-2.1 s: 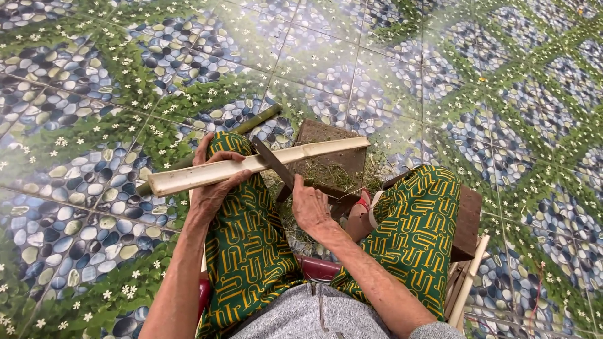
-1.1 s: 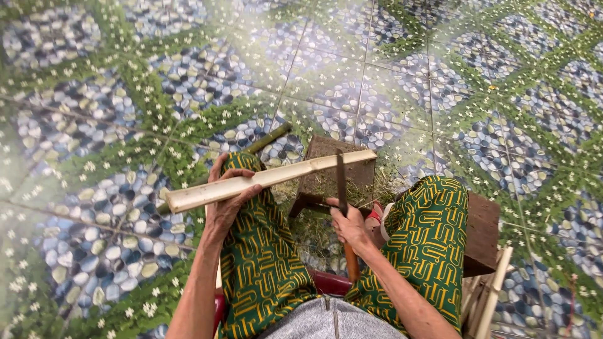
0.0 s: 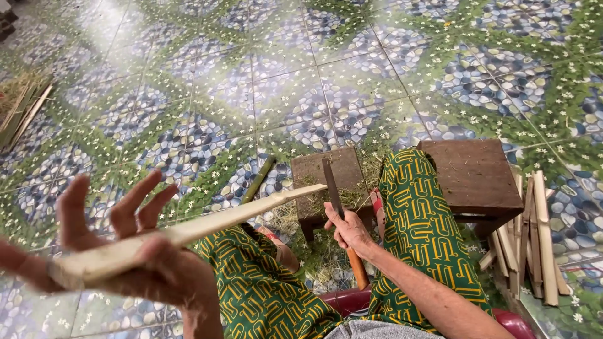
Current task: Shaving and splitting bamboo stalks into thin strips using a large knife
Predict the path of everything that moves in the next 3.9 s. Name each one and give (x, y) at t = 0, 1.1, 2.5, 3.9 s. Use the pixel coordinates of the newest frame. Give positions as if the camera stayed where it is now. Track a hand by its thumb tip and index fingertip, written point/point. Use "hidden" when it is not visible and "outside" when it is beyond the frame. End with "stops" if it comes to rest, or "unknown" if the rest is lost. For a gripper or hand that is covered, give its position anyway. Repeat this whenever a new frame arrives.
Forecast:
split bamboo strip, green outside and pale inside: (236, 216) (314, 203) (328, 165) (320, 193)
large knife with orange wooden handle: (340, 217) (337, 218) (341, 191) (337, 207)
left hand: (148, 202)/(5, 256) (269, 269)/(170, 241) (240, 106)/(254, 92) (191, 187)/(214, 196)
right hand: (325, 210)/(324, 203) (327, 211)/(324, 198) (343, 196)/(339, 191) (342, 213)/(339, 211)

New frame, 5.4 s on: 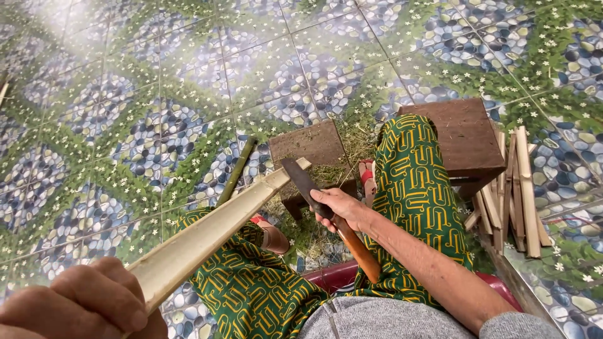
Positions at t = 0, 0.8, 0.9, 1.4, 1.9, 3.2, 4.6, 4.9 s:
split bamboo strip, green outside and pale inside: (240, 207) (172, 214) (168, 215) (185, 228) (176, 235) (199, 229) (221, 209) (197, 210)
large knife with orange wooden handle: (323, 209) (322, 224) (323, 231) (299, 210) (290, 219) (286, 196) (328, 189) (322, 190)
left hand: (176, 310)/outside outside outside outside/(7, 327) outside outside (34, 328)/outside (85, 297)/(52, 265)
right hand: (310, 192)/(313, 209) (310, 213)/(307, 221) (315, 218)/(313, 228) (288, 201)/(293, 212) (279, 211)/(287, 227) (305, 205)/(290, 190) (329, 191)/(328, 194) (320, 191)/(319, 182)

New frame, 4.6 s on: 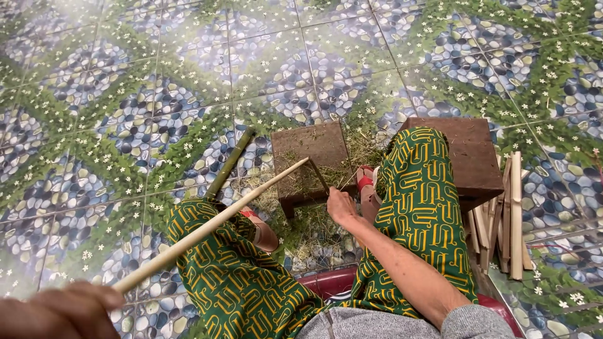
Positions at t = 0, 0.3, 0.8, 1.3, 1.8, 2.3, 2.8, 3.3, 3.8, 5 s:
split bamboo strip, green outside and pale inside: (236, 207) (213, 207) (214, 213) (209, 201) (208, 204) (199, 213) (200, 209) (206, 203) (195, 206) (164, 230)
large knife with orange wooden handle: (329, 193) (323, 193) (321, 191) (341, 187) (335, 192) (319, 194) (290, 207) (324, 192) (316, 195) (286, 220)
left hand: (13, 331)/outside (78, 298)/(43, 257) (49, 286)/outside (21, 318)/(22, 275) (16, 307)/(28, 265) (16, 276)/(20, 266) (25, 282)/(41, 266) outside/(17, 263) outside/(13, 265) (35, 275)/outside
right hand: (330, 195)/(329, 198) (322, 194)/(321, 185) (316, 189)/(316, 192) (339, 189)/(338, 185) (332, 195)/(336, 184) (312, 187)/(312, 194) (284, 201)/(287, 212) (315, 184)/(315, 189) (309, 184)/(310, 192) (277, 207)/(279, 222)

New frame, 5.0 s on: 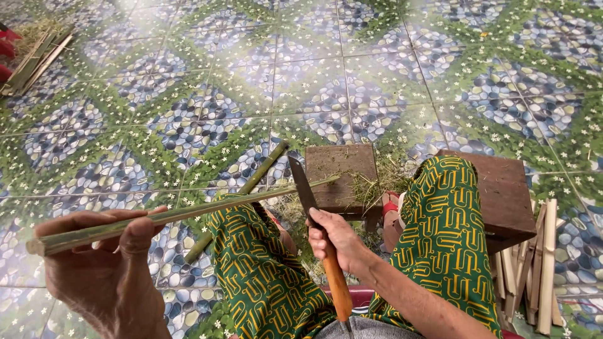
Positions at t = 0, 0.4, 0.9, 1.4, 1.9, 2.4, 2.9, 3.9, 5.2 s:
split bamboo strip, green outside and pale inside: (231, 202) (235, 207) (243, 212) (243, 221) (247, 222) (303, 256) (306, 183) (190, 183) (238, 232)
large knife with orange wooden handle: (316, 224) (322, 211) (340, 203) (338, 211) (337, 210) (352, 222) (324, 149) (295, 178) (355, 224)
left hand: (144, 215)/(101, 221) (162, 224)/(158, 223) (193, 234)/(182, 228) (200, 236)/(192, 233) (216, 238)/(208, 234) (299, 338)/(305, 298) (341, 338)/(352, 290) (224, 198)/(219, 188) (260, 228)/(253, 225)
right hand: (309, 211)/(308, 224) (321, 218)/(318, 208) (339, 221)/(336, 216) (344, 222)/(338, 214) (343, 223)/(339, 206) (345, 198)/(337, 212) (307, 142)/(310, 144) (282, 199)/(279, 193) (349, 215)/(349, 219)

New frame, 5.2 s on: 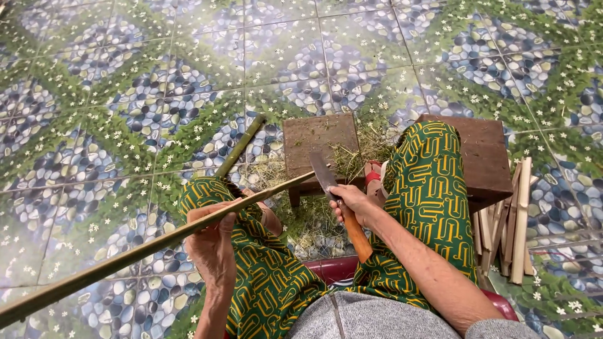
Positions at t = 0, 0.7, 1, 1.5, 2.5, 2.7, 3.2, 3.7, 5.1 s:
split bamboo strip, green outside and pale inside: (207, 220) (207, 216) (208, 218) (205, 221) (213, 238) (225, 235) (215, 229) (211, 224) (208, 217)
large knife with orange wooden handle: (336, 198) (314, 206) (308, 212) (303, 215) (313, 199) (295, 205) (332, 190) (339, 187) (328, 182)
left hand: (231, 214)/(224, 211) (231, 213)/(226, 209) (233, 213)/(227, 209) (235, 212)/(230, 208) (253, 215)/(255, 213) (255, 217)/(261, 215) (250, 215)/(247, 212) (243, 215)/(236, 210) (230, 213)/(221, 210)
right hand: (330, 189)/(330, 193) (305, 197)/(307, 207) (298, 201)/(301, 213) (290, 205)/(292, 216) (331, 214)/(313, 198) (317, 218)/(301, 195) (340, 205)/(329, 199) (342, 193)/(338, 198) (340, 193)/(346, 204)

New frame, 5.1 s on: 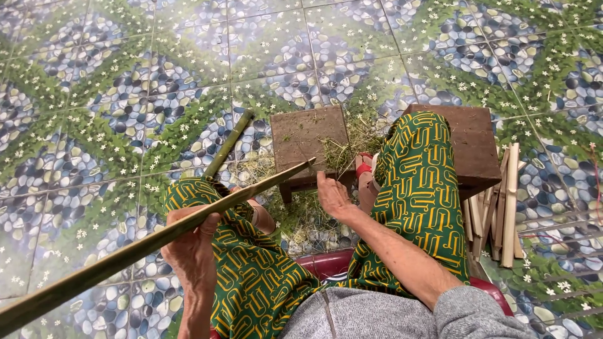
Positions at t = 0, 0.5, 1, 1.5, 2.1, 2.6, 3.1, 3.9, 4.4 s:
split bamboo strip, green outside and pale inside: (193, 220) (195, 220) (185, 217) (189, 219) (189, 221) (192, 223) (196, 225) (200, 227) (202, 230)
left hand: (217, 216)/(207, 213) (217, 216)/(208, 213) (197, 215)/(188, 215) (206, 217)/(199, 215) (209, 216)/(200, 215) (214, 218)/(207, 215) (219, 218)/(213, 215) (226, 218)/(222, 215) (229, 220)/(226, 215)
right hand: (332, 188)/(338, 199) (321, 184)/(327, 199) (321, 176)/(328, 193) (327, 183)/(329, 195) (316, 190)/(323, 202) (327, 181)/(329, 190) (331, 186)/(332, 186) (325, 180)/(324, 194) (331, 181)/(331, 190)

